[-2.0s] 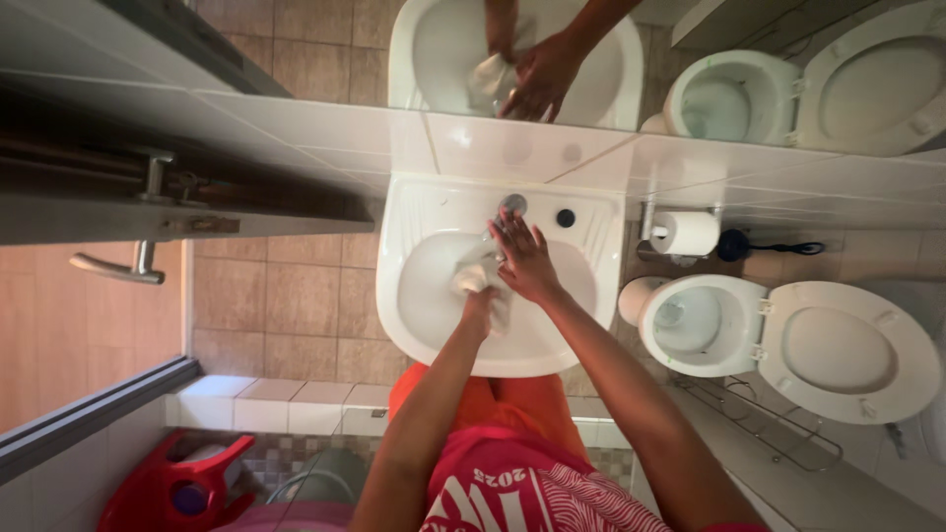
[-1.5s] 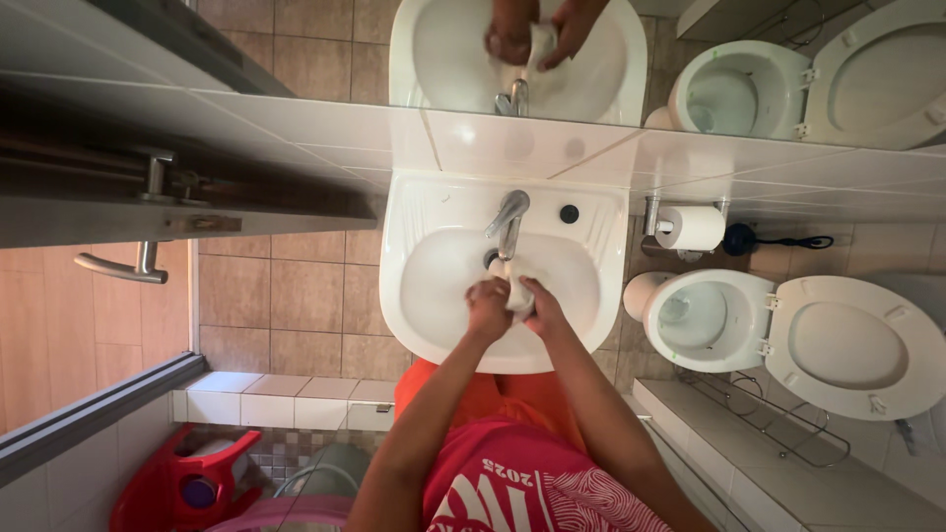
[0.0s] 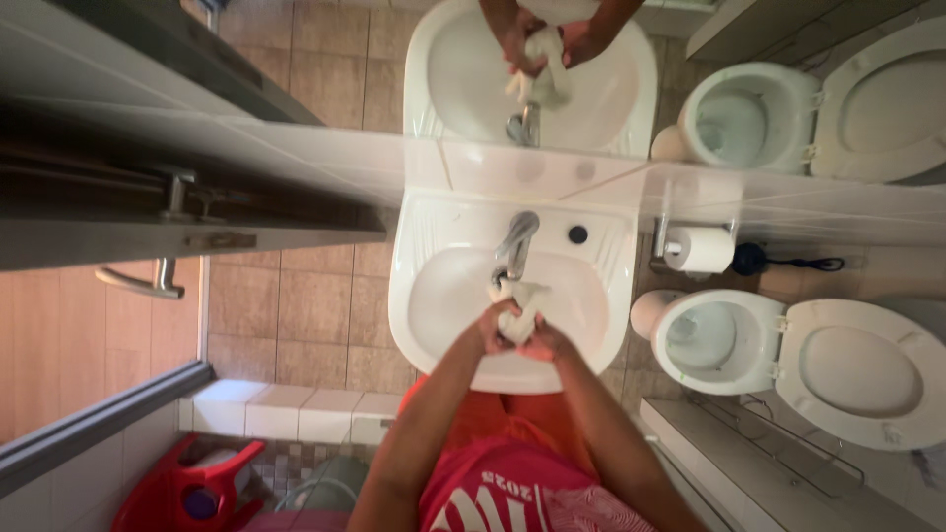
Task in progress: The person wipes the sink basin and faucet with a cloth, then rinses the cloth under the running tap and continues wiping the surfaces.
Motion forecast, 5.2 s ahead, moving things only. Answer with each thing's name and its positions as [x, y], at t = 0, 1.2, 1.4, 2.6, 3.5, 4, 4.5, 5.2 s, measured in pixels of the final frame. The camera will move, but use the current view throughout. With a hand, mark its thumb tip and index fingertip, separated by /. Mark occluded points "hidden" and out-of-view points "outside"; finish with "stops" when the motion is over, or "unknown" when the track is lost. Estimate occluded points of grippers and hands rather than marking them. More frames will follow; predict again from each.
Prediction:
left hand: [517, 309]/[527, 315] [531, 338]/[532, 336] [533, 339]/[530, 336] [530, 328]/[513, 311] [529, 330]/[521, 317] [522, 326]/[513, 300] [517, 316]/[512, 297] [519, 314]/[515, 287]
right hand: [539, 309]/[501, 302] [513, 304]/[510, 296] [511, 306]/[507, 296] [539, 297]/[542, 278] [529, 308]/[526, 296] [533, 304]/[533, 296] stops

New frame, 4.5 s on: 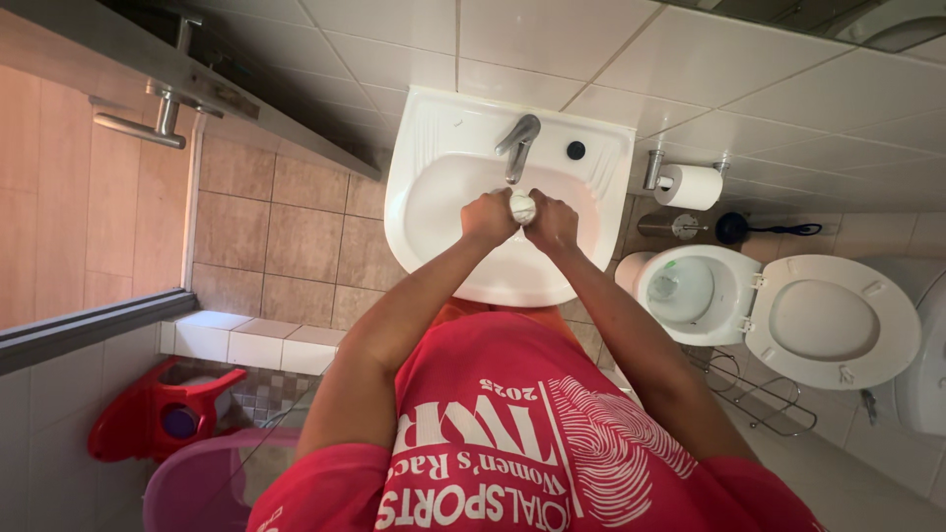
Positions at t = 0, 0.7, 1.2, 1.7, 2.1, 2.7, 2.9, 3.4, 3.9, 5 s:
white cloth: [522, 208] [526, 205] [527, 203] [506, 173] [454, 172] [535, 220] [543, 219] [534, 187] [539, 177] [566, 225]
left hand: [514, 219]/[510, 202] [515, 217]/[513, 191] [515, 214]/[514, 186] [531, 207]/[505, 167] [485, 198]/[471, 173] [534, 247]/[541, 252] [558, 259]/[551, 259] [545, 226]/[545, 219] [544, 215]/[538, 193] [515, 221]/[509, 208]
right hand: [531, 218]/[531, 203] [527, 216]/[533, 198] [527, 218]/[536, 201] [504, 229]/[516, 188] [542, 201]/[531, 181] [567, 229]/[506, 189] [544, 242]/[525, 202] [513, 205]/[523, 180] [516, 190]/[531, 169] [563, 218]/[570, 209]

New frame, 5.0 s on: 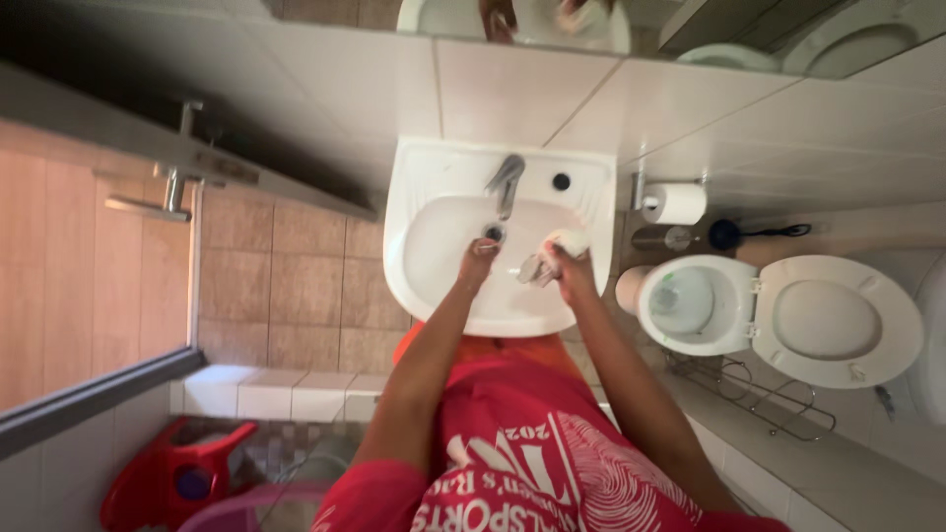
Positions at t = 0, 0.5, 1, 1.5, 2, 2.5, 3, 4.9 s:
white cloth: [556, 253] [460, 245] [518, 243] [517, 280] [532, 290] [516, 240] [517, 257] [473, 249]
left hand: [507, 253]/[499, 241] [448, 238]/[458, 223] [526, 279]/[496, 224] [473, 247]/[491, 237] [523, 292]/[526, 254] [511, 244]/[517, 238] [544, 304]/[552, 278] [416, 294]/[421, 285]
right hand: [553, 247]/[558, 237] [514, 272]/[506, 250] [520, 250]/[534, 215] [557, 276]/[561, 248] [564, 255]/[562, 248] [571, 253]/[569, 227] [521, 274]/[503, 251] [450, 244]/[461, 221]

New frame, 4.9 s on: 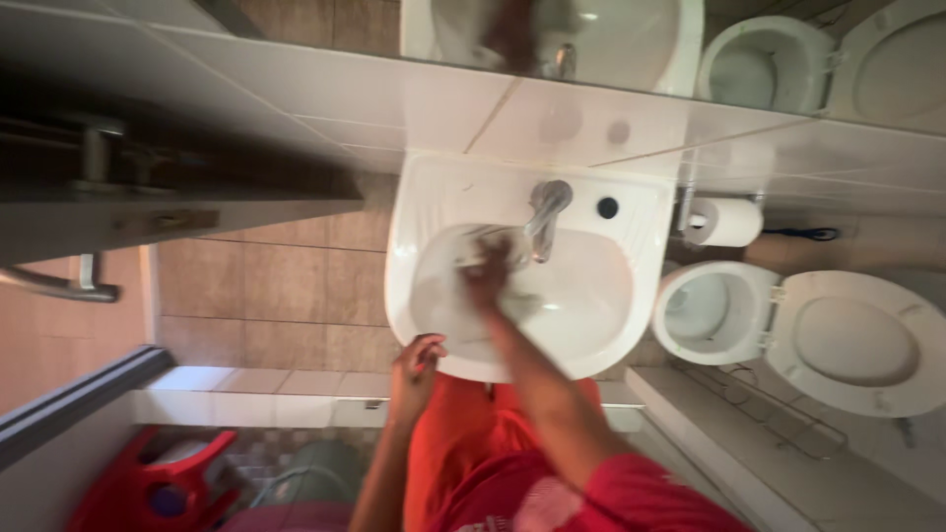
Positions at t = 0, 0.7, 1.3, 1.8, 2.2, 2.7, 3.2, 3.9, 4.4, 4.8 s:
white cloth: [495, 273] [539, 326] [396, 283] [589, 341] [570, 262] [444, 319] [631, 284] [628, 229] [594, 250] [557, 196]
black round sink plug: [606, 207] [606, 207] [606, 207] [606, 207] [606, 207] [606, 207] [606, 207] [599, 247] [566, 300] [559, 295]
left hand: [436, 351]/[443, 339] [447, 315]/[449, 305] [397, 316]/[388, 299] [429, 315]/[425, 300] [449, 326]/[451, 311] [478, 317]/[484, 302] [559, 314]/[567, 294] [599, 261]/[602, 241] [576, 304]/[578, 284] [570, 304]/[572, 284]
right hand: [468, 266]/[482, 240] [507, 364]/[490, 335] [397, 306]/[407, 273] [564, 325]/[552, 313] [546, 277]/[530, 266] [454, 381]/[458, 349] [617, 316]/[615, 290] [601, 231]/[625, 205] [598, 241]/[606, 218] [547, 206]/[555, 185]

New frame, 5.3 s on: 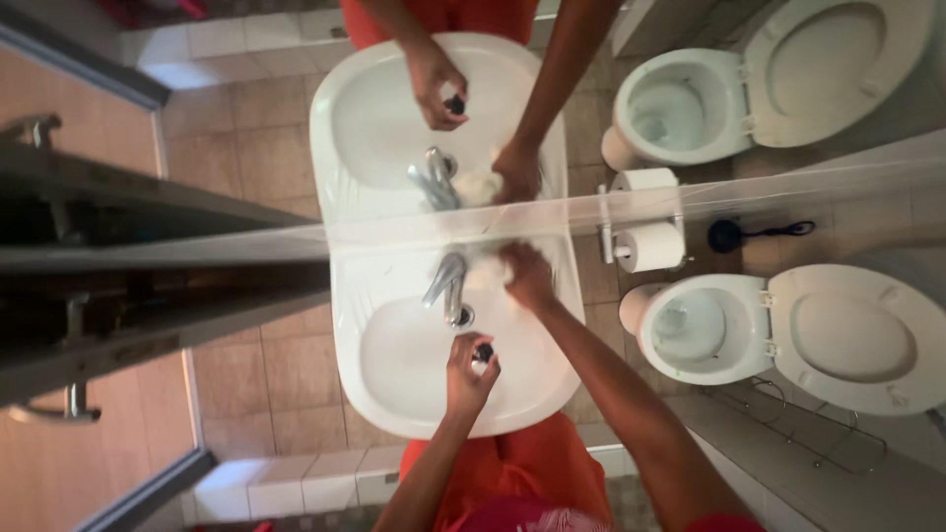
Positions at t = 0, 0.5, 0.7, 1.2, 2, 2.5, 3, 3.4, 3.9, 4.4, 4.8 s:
white cloth: [498, 272] [532, 345] [531, 352] [416, 386] [387, 281] [414, 273] [365, 323] [460, 366] [453, 323] [514, 346] [400, 390]
black round sink plug: [483, 352] [495, 313] [499, 299] [508, 268] stops
left hand: [496, 357]/[491, 339] [523, 266]/[527, 251] [542, 290]/[536, 260] [432, 346]/[413, 330] [412, 286]/[419, 265] [440, 271]/[436, 248] [366, 327]/[350, 310] [437, 380]/[432, 363] [380, 423]/[379, 409] [376, 409]/[378, 394] [351, 412]/[341, 397]
right hand: [506, 282]/[492, 260] [533, 351]/[516, 336] [533, 350]/[528, 328] [451, 387]/[449, 344] [511, 371]/[505, 359] [508, 379]/[502, 368] [503, 383]/[499, 375] [452, 378]/[458, 338] [437, 323]/[456, 303] [513, 366]/[501, 350] [416, 414]/[409, 390]

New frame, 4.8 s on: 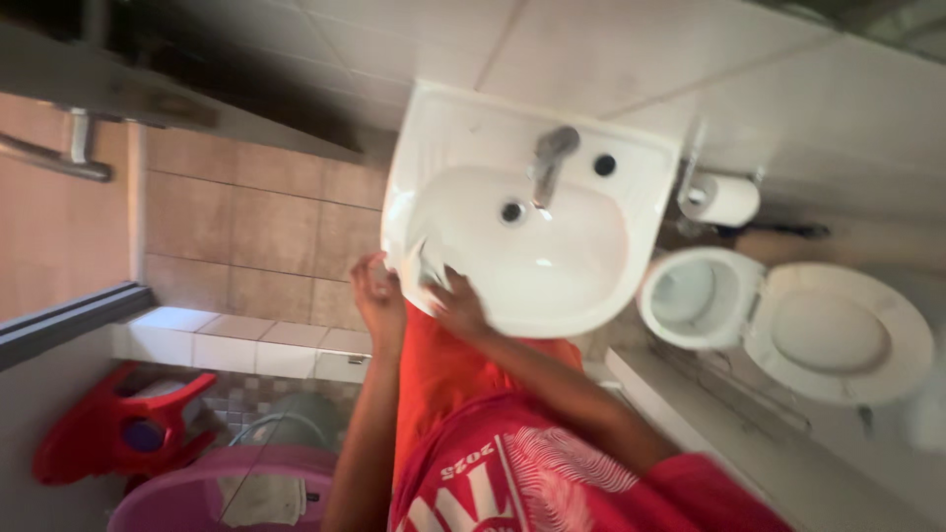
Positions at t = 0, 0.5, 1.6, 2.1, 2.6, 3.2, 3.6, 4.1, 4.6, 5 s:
white cloth: [426, 273] [406, 245] [575, 283] [461, 299] [533, 339] [542, 322] [558, 328] [580, 318] [580, 301] [524, 280]
left hand: [393, 275]/[386, 256] [406, 283]/[393, 265] [406, 326]/[406, 318] [416, 317]/[414, 307] [521, 330]/[523, 302] [532, 280]/[535, 279] [542, 287]/[524, 250] [565, 343]/[588, 308] [442, 283]/[471, 262] [453, 334]/[466, 324]
right hand: [437, 301]/[436, 275] [424, 271]/[427, 247] [576, 308]/[575, 297] [465, 311]/[462, 293] [557, 299]/[555, 279] [588, 348]/[585, 327] [608, 338]/[594, 338] [626, 335]/[602, 333] [727, 294]/[704, 281] [614, 320]/[609, 309]

